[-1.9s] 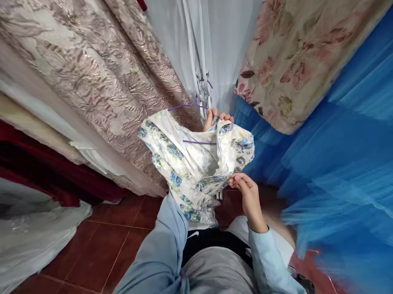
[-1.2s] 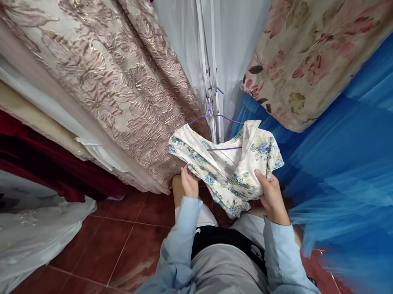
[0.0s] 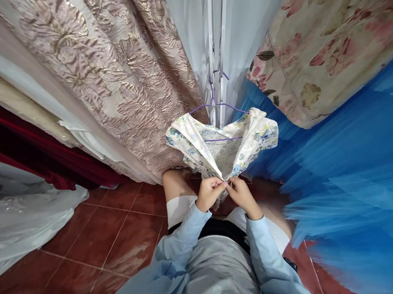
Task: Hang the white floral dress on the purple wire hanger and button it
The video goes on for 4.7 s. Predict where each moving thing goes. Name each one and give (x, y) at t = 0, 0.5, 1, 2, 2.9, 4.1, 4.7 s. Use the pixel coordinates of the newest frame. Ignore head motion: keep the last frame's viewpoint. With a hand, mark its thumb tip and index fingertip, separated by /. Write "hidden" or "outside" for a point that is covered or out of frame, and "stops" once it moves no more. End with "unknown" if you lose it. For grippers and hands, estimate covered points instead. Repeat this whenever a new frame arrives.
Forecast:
white floral dress: (222, 155) (227, 151) (224, 147) (218, 150) (223, 156) (237, 171) (204, 148)
purple wire hanger: (215, 122) (215, 122) (215, 122) (215, 122) (215, 122) (204, 119) (198, 110)
left hand: (230, 183)/(226, 189) (222, 120)/(218, 128) (224, 104)/(220, 114) (213, 120)/(213, 119) (188, 142)/(186, 145) (219, 190)/(219, 191) (151, 123)/(153, 121)
right hand: (223, 184)/(227, 190) (222, 183)/(229, 187) (225, 181)/(231, 189) (216, 124)/(216, 131) (213, 175)/(214, 176) (258, 115)/(253, 122) (237, 122)/(237, 124)

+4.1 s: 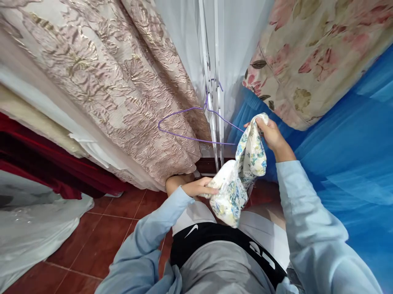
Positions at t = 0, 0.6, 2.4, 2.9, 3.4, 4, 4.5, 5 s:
white floral dress: (238, 174) (205, 153) hidden (213, 160) (218, 161) (232, 154) (231, 154) (226, 153)
purple wire hanger: (204, 126) (198, 118) hidden hidden (218, 128) stops
left hand: (221, 193)/(221, 194) (154, 132)/(156, 130) unknown
right hand: (255, 119)/(251, 126) (236, 127)/(236, 128) (258, 180)/(254, 197) (225, 171)/(231, 165) (227, 167)/(235, 176) (236, 167)/(244, 177) (230, 177)/(232, 175) (224, 183)/(226, 187)

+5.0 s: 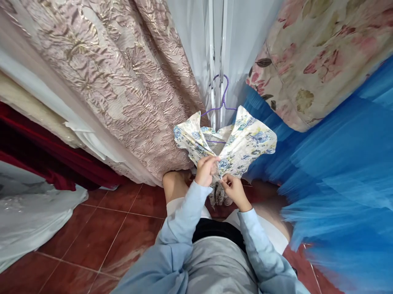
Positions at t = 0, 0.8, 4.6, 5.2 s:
white floral dress: (225, 151) (223, 155) (221, 202) (244, 191)
left hand: (220, 159)/(218, 162) (222, 127)/(221, 131) (216, 196)/(218, 185) (247, 180)/(247, 162)
right hand: (221, 180)/(223, 185) (227, 151)/(224, 157) (222, 182)/(222, 188) (263, 166)/(264, 173)

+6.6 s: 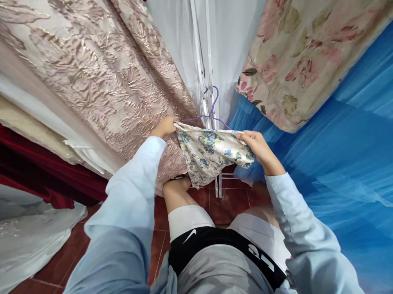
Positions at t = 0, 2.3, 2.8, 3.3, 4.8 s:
white floral dress: (210, 151) hidden (222, 169) (225, 162) (219, 156)
purple wire hanger: (209, 124) hidden (209, 133) stops
right hand: (236, 136)/(246, 143) (232, 178)/(240, 167) (246, 178)/(244, 180) (239, 183)/(235, 178) (219, 188)/(224, 195)

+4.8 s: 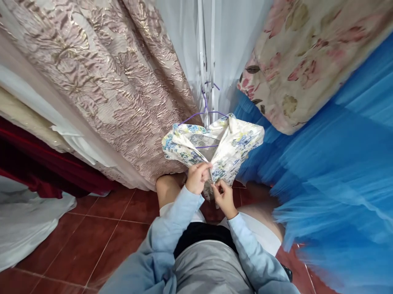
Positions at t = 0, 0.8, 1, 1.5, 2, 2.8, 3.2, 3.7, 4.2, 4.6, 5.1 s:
white floral dress: (215, 153) (213, 156) (213, 154) (213, 153) (209, 152) (226, 160) (233, 164) (222, 177) (245, 193) (218, 172) (205, 162)
purple wire hanger: (208, 128) (208, 128) (208, 128) (208, 128) (208, 128) (208, 128) (208, 128) (208, 128) (208, 128) (198, 125) (201, 126)
left hand: (213, 164)/(211, 168) (212, 133)/(211, 137) (211, 136)/(211, 139) (211, 132)/(208, 128) (156, 113)/(145, 112) (192, 160)/(199, 165) (236, 174)/(234, 181) (230, 179)/(235, 174) (223, 189)/(221, 193) (196, 177)/(200, 182) (163, 154)/(163, 157)
right hand: (213, 185)/(217, 191) (220, 153)/(215, 158) (211, 132)/(210, 140) (210, 132)/(213, 141) (213, 166)/(217, 174) (212, 182)/(216, 188) (223, 186)/(226, 190) (219, 187)/(216, 180) (254, 165)/(254, 170) (236, 128)/(236, 131) (239, 129)/(238, 130)

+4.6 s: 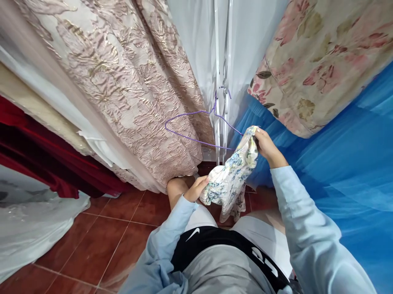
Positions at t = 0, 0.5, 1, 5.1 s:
white floral dress: (232, 176) (218, 165) (215, 150) (223, 162)
purple wire hanger: (210, 129) (213, 130) (215, 120) (227, 130)
left hand: (211, 179)/(214, 185) (177, 157)/(176, 160) (174, 114)/(175, 108) unknown
right hand: (250, 131)/(249, 134) (252, 133)/(251, 133) (251, 129)/(254, 134) (229, 189)/(230, 197)

